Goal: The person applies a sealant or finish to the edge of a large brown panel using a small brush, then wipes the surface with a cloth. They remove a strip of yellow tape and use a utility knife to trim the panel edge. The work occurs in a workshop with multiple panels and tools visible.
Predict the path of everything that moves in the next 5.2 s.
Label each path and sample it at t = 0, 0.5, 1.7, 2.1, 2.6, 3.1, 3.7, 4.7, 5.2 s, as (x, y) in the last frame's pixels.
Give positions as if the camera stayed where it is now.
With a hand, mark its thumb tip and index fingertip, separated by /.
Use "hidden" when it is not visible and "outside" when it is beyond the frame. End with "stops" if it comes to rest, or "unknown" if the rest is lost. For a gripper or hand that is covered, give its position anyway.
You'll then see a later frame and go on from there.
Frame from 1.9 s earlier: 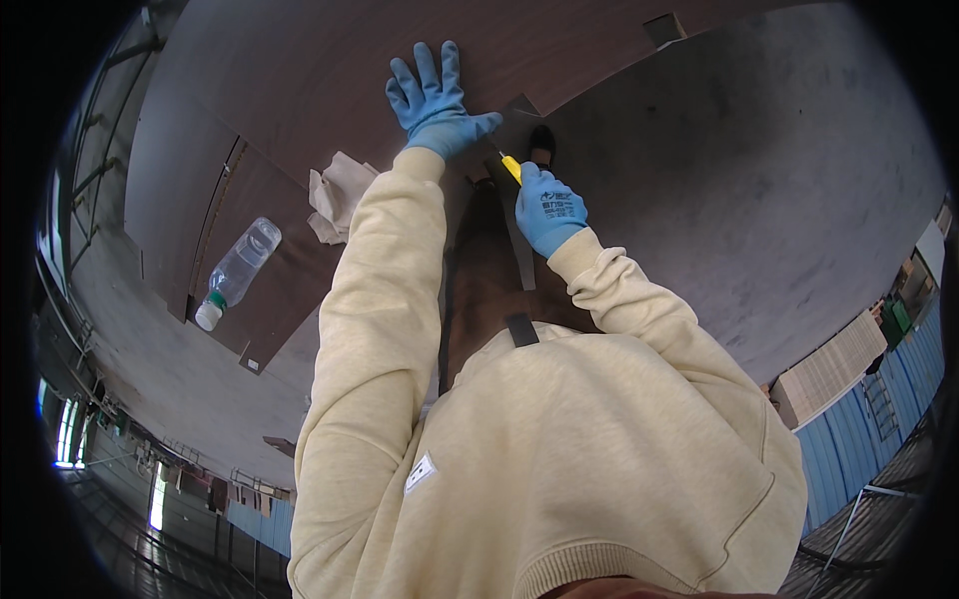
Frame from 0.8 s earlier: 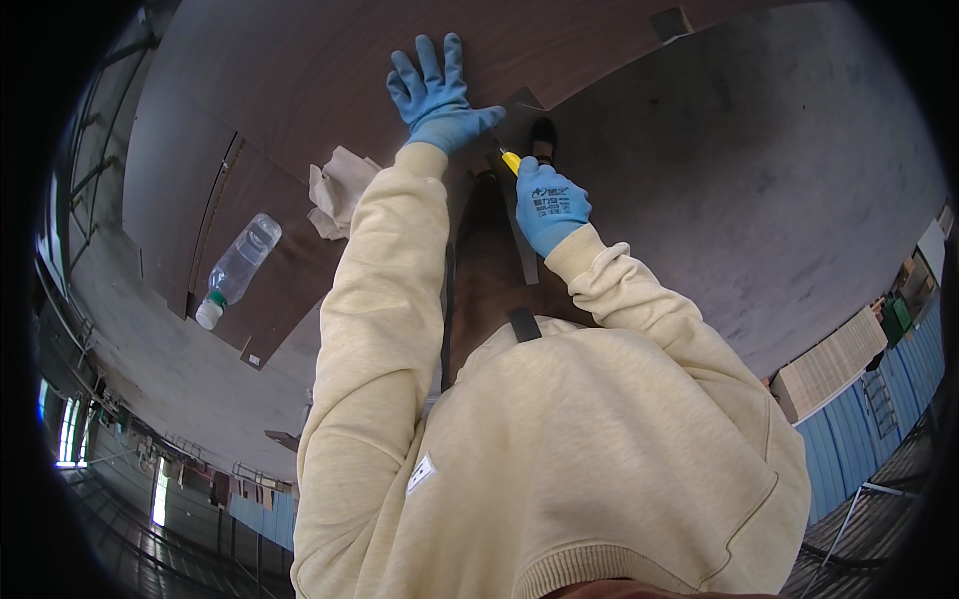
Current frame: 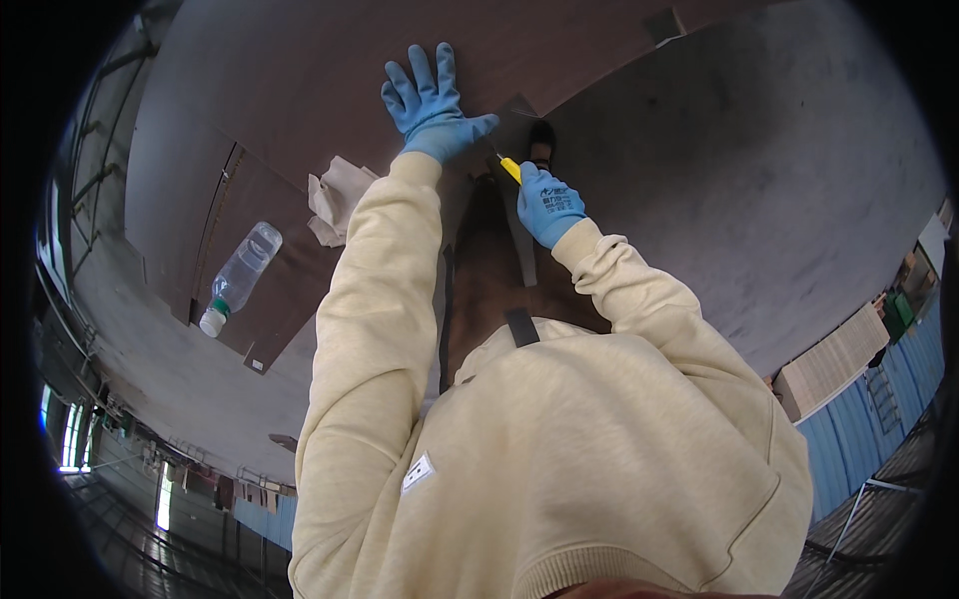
yellow utility knife: (509, 168) (530, 195) (571, 160) (552, 168) (526, 178) (514, 194) (528, 187) (528, 187) (536, 185)
left hand: (496, 119)/(446, 46) (496, 122)/(446, 48) (498, 118)/(476, 66) (451, 124)/(405, 90) unknown
right hand: (528, 190)/(530, 180) (538, 206)/(539, 198) (572, 180)/(578, 150) (555, 184)/(556, 153) (528, 194)/(529, 163) (522, 215)/(518, 186) (531, 199)/(530, 172) (531, 200)/(528, 172) (530, 200)/(532, 183)

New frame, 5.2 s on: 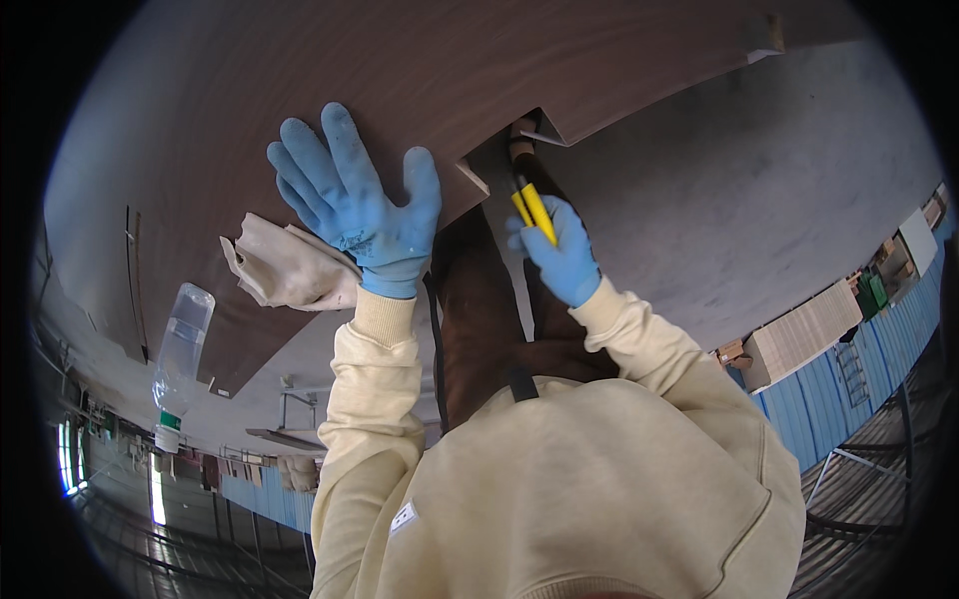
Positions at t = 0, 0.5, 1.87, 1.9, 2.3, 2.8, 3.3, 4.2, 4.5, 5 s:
yellow utility knife: (532, 208) (505, 220) (523, 225) (524, 225) (517, 220) (519, 213) (550, 212) (617, 185) (607, 187) (598, 181)
right hand: (524, 231)/(525, 204) (499, 178)/(482, 196) (519, 241)/(519, 206) (518, 240)/(519, 206) (515, 232)/(511, 203) (521, 226)/(525, 206) (546, 234)/(544, 212) (609, 215)/(615, 172) (606, 212)/(613, 163) (603, 209)/(614, 169)

